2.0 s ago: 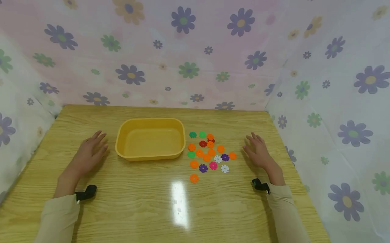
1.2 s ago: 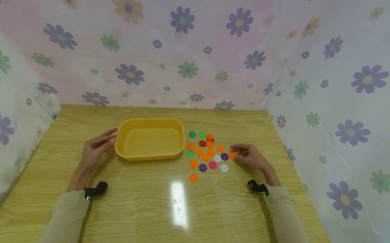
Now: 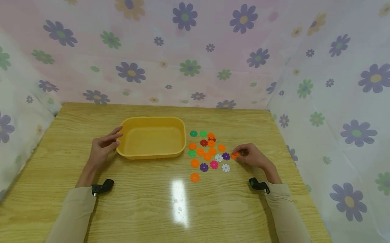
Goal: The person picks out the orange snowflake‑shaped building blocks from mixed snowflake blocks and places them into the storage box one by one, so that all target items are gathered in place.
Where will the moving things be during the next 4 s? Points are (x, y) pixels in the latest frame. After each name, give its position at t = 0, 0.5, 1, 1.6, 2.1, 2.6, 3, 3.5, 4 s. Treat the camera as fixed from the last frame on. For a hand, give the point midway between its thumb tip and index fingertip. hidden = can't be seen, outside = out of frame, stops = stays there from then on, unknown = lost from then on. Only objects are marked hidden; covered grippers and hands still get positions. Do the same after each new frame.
orange snowflake block: (235, 156) (234, 155) (234, 154) (231, 151) (211, 153) (190, 167) (181, 162) (176, 141) (173, 135)
right hand: (238, 158) (238, 158) (236, 156) (234, 152) (217, 153) (194, 170) (184, 163) (180, 141) (178, 134)

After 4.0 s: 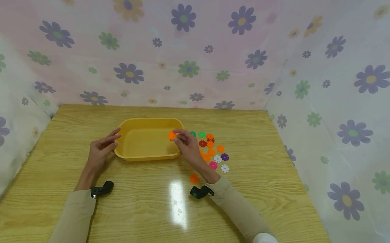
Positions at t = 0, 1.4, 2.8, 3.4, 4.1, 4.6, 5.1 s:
orange snowflake block: (172, 136) (156, 135) (143, 145) (140, 144) (138, 137) (138, 136) (138, 133)
right hand: (177, 135) (159, 136) (145, 145) (142, 144) (140, 137) (139, 136) (141, 133)

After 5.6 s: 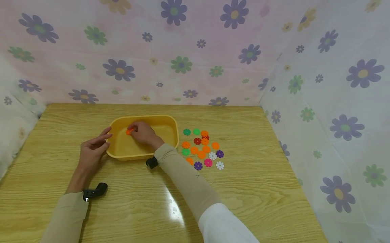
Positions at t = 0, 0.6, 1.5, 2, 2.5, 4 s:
right hand: (132, 131) (128, 133) (128, 134) (128, 134) (128, 127) (205, 126)

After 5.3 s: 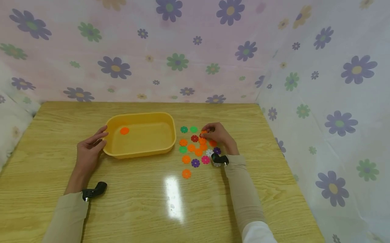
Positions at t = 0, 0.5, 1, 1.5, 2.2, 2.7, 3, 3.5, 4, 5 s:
orange snowflake block: (204, 132) (204, 133) (204, 132) (206, 130) (208, 128) (206, 124) (205, 118) (196, 122) (181, 126) (152, 133)
right hand: (206, 134) (205, 134) (205, 134) (206, 133) (209, 131) (209, 122) (208, 118) (198, 123) (184, 127) (155, 134)

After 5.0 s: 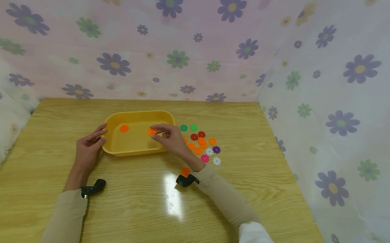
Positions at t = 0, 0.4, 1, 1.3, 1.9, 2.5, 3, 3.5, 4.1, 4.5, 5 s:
orange snowflake block: (152, 132) (148, 132) (148, 137) (147, 140) (142, 142) (139, 141) (136, 137) (133, 131) (132, 127) stops
right hand: (154, 133) (148, 133) (149, 137) (149, 138) (145, 141) (142, 140) (138, 138) (136, 132) (134, 129) stops

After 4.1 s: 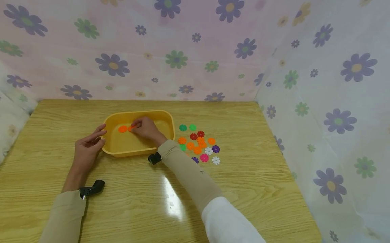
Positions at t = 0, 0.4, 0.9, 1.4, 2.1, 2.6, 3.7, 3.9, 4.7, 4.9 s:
right hand: (133, 129) (133, 129) (133, 129) (133, 129) (132, 130) (131, 130) (132, 115) (144, 114) (185, 121) (186, 129)

